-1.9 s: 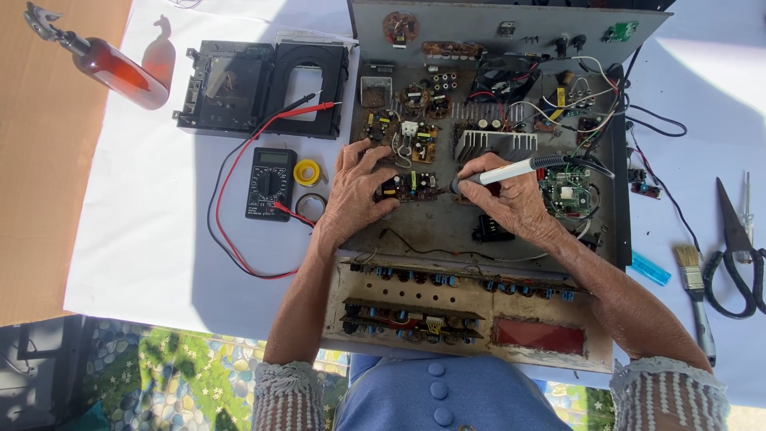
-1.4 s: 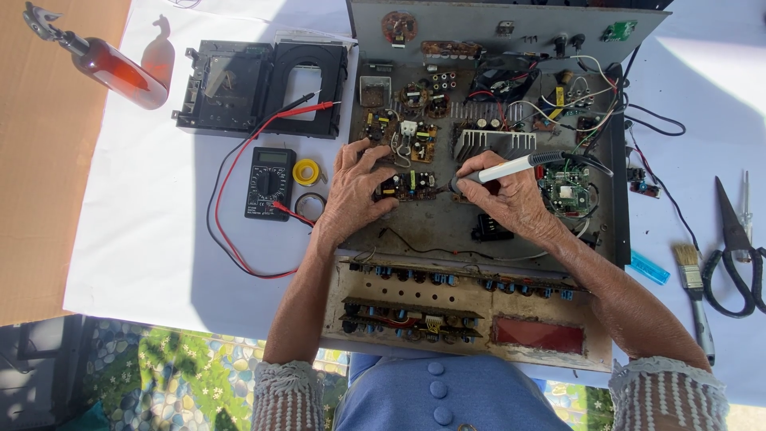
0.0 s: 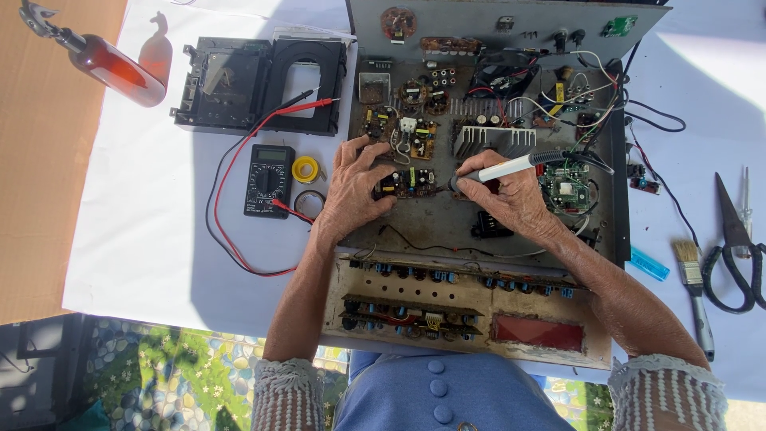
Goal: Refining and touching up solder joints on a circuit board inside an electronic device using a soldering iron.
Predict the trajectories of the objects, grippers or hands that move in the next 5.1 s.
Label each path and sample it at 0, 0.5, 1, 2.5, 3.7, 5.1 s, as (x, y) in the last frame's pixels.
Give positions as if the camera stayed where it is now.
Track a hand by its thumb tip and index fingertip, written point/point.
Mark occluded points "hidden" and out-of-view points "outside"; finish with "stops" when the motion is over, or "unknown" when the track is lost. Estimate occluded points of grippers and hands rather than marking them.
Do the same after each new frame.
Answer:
right hand: (456, 180)/(457, 172) (457, 180)/(457, 172) (455, 180)/(457, 171) (457, 186)/(457, 174) (463, 183)/(463, 170) (470, 188)/(467, 175)

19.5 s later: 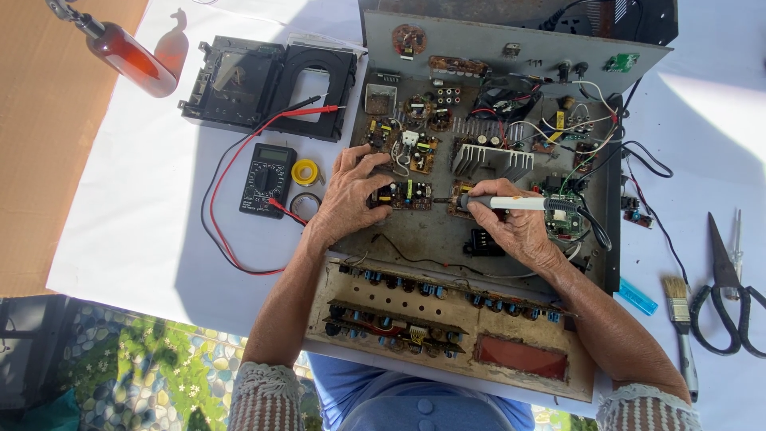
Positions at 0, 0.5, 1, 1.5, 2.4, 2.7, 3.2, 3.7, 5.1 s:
white soldering iron: (512, 202) (514, 205) (504, 207) (505, 207) (504, 208) (503, 208) (504, 229) (509, 208) (509, 197)
right hand: (470, 203)/(472, 190) (472, 203)/(474, 190) (461, 205)/(464, 188) (460, 204)/(464, 190) (463, 203)/(465, 191) (463, 203)/(464, 189) (453, 215)/(461, 194) (470, 219)/(470, 188) (472, 201)/(469, 188)

